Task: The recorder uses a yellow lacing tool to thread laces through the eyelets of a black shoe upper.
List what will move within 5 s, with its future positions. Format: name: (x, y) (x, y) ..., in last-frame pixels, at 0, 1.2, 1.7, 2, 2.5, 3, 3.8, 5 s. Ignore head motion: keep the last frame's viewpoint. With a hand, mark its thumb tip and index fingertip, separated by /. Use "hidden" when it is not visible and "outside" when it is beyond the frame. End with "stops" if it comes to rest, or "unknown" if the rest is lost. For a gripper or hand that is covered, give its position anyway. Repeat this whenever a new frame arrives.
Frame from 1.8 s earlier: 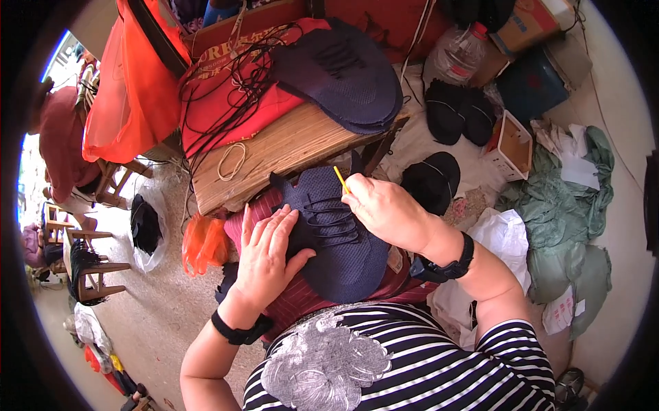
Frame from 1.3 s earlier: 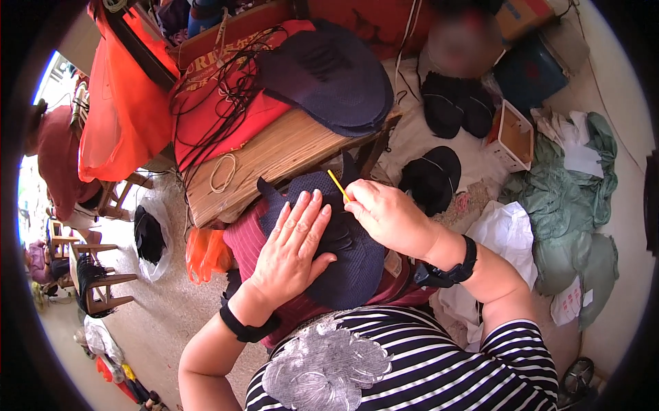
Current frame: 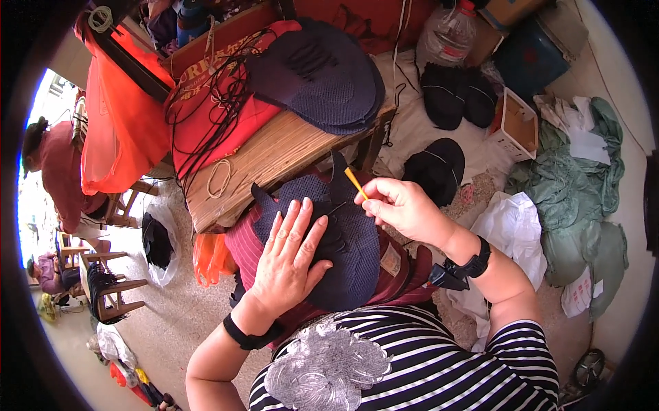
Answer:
yellow lacing tool: (356, 184) (341, 203) (354, 207) (348, 206) (324, 209) (318, 211) (317, 208) (327, 209)
left hand: (325, 264)/(325, 217) (332, 264)/(323, 220) (334, 265)/(325, 222) (336, 264)/(325, 222) (334, 265)/(325, 224) (332, 268)/(327, 225) (324, 262)/(329, 225) (309, 220)/(310, 213)
right hand: (366, 201)/(361, 203) (359, 204)/(353, 198) (370, 210)/(367, 203) (365, 211)/(363, 205) (349, 210)/(346, 203) (347, 205)/(347, 201) (342, 205)/(339, 208) (337, 217)/(338, 222)

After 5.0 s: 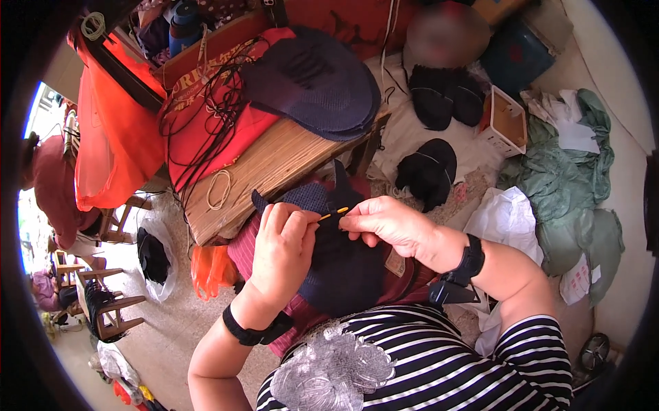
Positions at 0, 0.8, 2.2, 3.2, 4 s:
right hand: (340, 222)/(341, 227) (338, 219)/(348, 228) (344, 210)/(345, 215) (350, 207)/(347, 206) (341, 205)/(344, 215)

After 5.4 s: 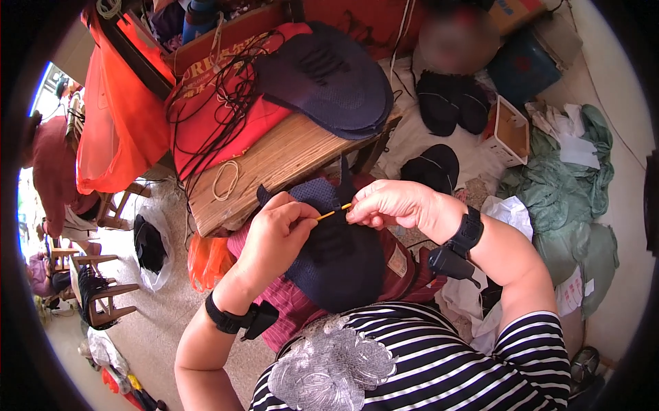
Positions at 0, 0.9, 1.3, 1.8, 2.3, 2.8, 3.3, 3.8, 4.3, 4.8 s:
yellow lacing tool: (331, 214) (330, 213) (331, 213) (321, 222) (310, 243) (271, 237) (311, 215) (320, 219) (287, 228) (266, 217)
dark knit shoe upper with laces: (333, 247) (330, 245) (333, 246) (330, 251) (330, 258) (323, 245) (334, 249) (335, 247) (333, 244) (335, 232)
left hand: (312, 223)/(314, 217) (303, 224)/(320, 211) (315, 223)/(314, 216) (314, 242)/(300, 240) (305, 263)/(290, 262) (261, 253)/(266, 248) (322, 223)/(312, 219) (322, 222)/(315, 216) (299, 231)/(285, 225) (288, 225)/(265, 219)
right hand: (348, 217)/(355, 217) (345, 213)/(347, 216) (344, 212)/(345, 206) (338, 208)/(337, 210) (334, 221)/(335, 218) (353, 195)/(358, 189) (354, 196)/(347, 196) (352, 198)/(349, 198) (359, 197)/(355, 194) (354, 193)/(359, 175)

